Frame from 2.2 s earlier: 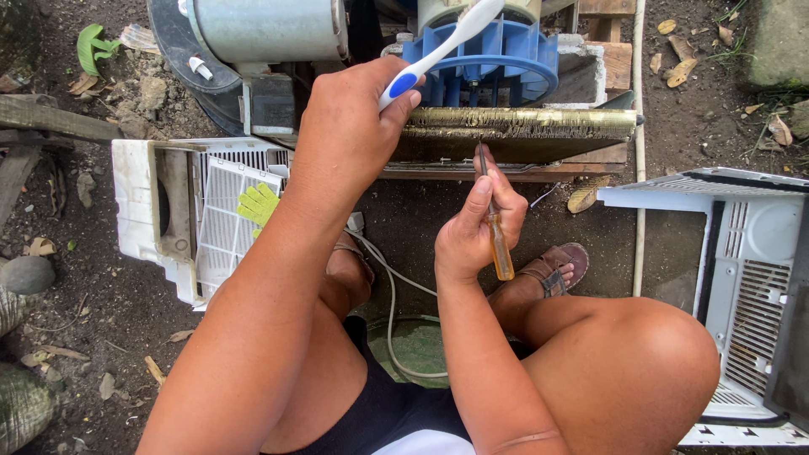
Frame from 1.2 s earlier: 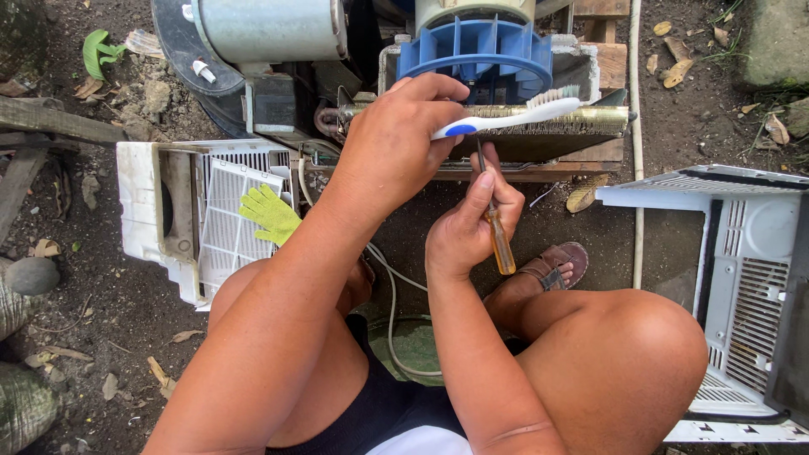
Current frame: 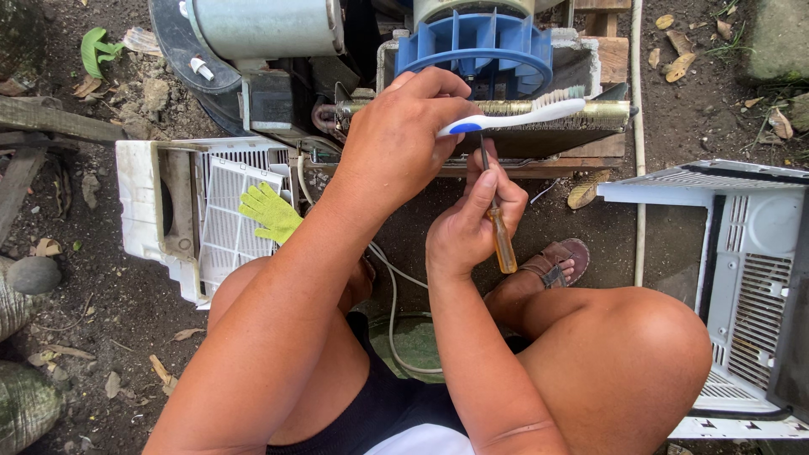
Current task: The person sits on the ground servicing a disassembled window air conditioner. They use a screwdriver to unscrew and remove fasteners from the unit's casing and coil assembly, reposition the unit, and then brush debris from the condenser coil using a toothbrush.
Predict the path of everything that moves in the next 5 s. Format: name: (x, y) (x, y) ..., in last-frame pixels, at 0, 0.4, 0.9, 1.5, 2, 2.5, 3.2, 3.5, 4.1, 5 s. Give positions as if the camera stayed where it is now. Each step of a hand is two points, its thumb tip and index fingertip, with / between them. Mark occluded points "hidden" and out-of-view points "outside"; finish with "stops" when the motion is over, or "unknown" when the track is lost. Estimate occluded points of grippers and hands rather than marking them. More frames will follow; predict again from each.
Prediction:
white and blue toothbrush: (496, 121) (492, 122) (496, 125) (497, 130) (497, 136) stops
left hand: (453, 137)/(471, 112) (447, 138)/(466, 112) (453, 140)/(473, 112) (455, 143)/(477, 115) (456, 147)/(480, 123) (453, 146)/(478, 123) (456, 153)/(482, 127) stops

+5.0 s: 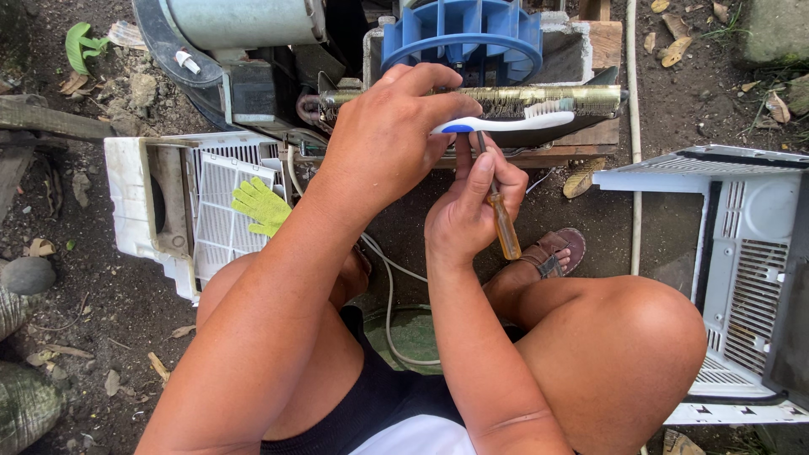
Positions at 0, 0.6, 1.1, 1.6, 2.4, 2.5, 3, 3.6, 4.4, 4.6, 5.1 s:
white and blue toothbrush: (485, 124) (482, 124) (485, 125) (486, 127) (488, 128) (488, 128) (458, 95) (441, 85) (491, 101) stops
amber-handled screwdriver: (496, 198) (499, 197) (500, 198) (509, 204) (516, 201) (517, 200) (630, 184) (596, 188) (516, 207) (502, 200) (498, 197)
left hand: (445, 138)/(469, 109) (441, 140)/(464, 108) (444, 141)/(466, 105) (445, 142)/(462, 102) (445, 142)/(463, 105) (447, 142)/(465, 103) (429, 117)/(440, 67) (422, 105)/(429, 70) (454, 119)/(462, 94) stops
right hand: (489, 165)/(487, 160) (495, 166)/(490, 161) (496, 165)/(491, 159) (505, 167)/(497, 165) (511, 167)/(502, 164) (515, 166)/(506, 162) (632, 161)/(618, 154) (605, 165)/(594, 159) (496, 168)/(513, 168) (479, 162)/(497, 164) (474, 158)/(490, 159)

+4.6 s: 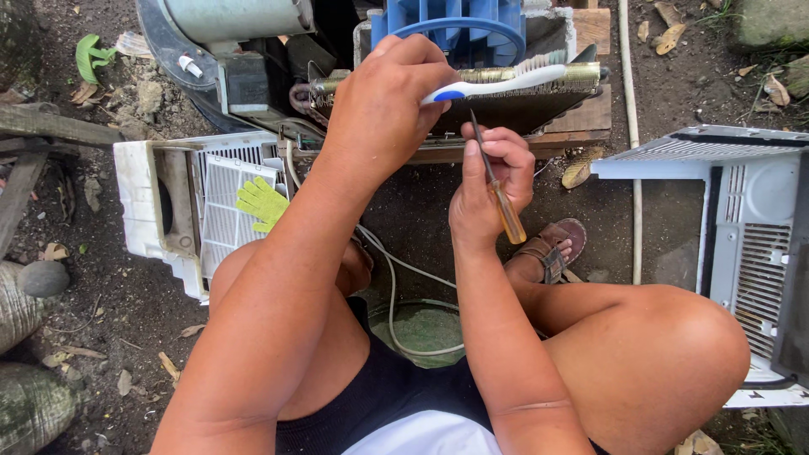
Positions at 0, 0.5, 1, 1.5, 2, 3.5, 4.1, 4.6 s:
white and blue toothbrush: (478, 88) (481, 86) (480, 89) (477, 86) (477, 91) (447, 88) (429, 167) (367, 90)
amber-handled screwdriver: (496, 183) (491, 180) (484, 183) (477, 182) (482, 178) (532, 181) (583, 210) (535, 193)
left hand: (442, 105)/(451, 83) (446, 105)/(450, 81) (445, 106)/(450, 84) (444, 104)/(449, 82) (442, 103)/(451, 84) (429, 112)/(417, 84) (403, 181)/(406, 164) (368, 115)/(353, 100)
right hand: (472, 146)/(489, 148) (466, 143)/(482, 143) (462, 145)/(475, 146) (458, 140)/(469, 144) (461, 134)/(472, 139) (510, 142)/(524, 142) (528, 171)/(547, 172) (495, 155)/(508, 156)

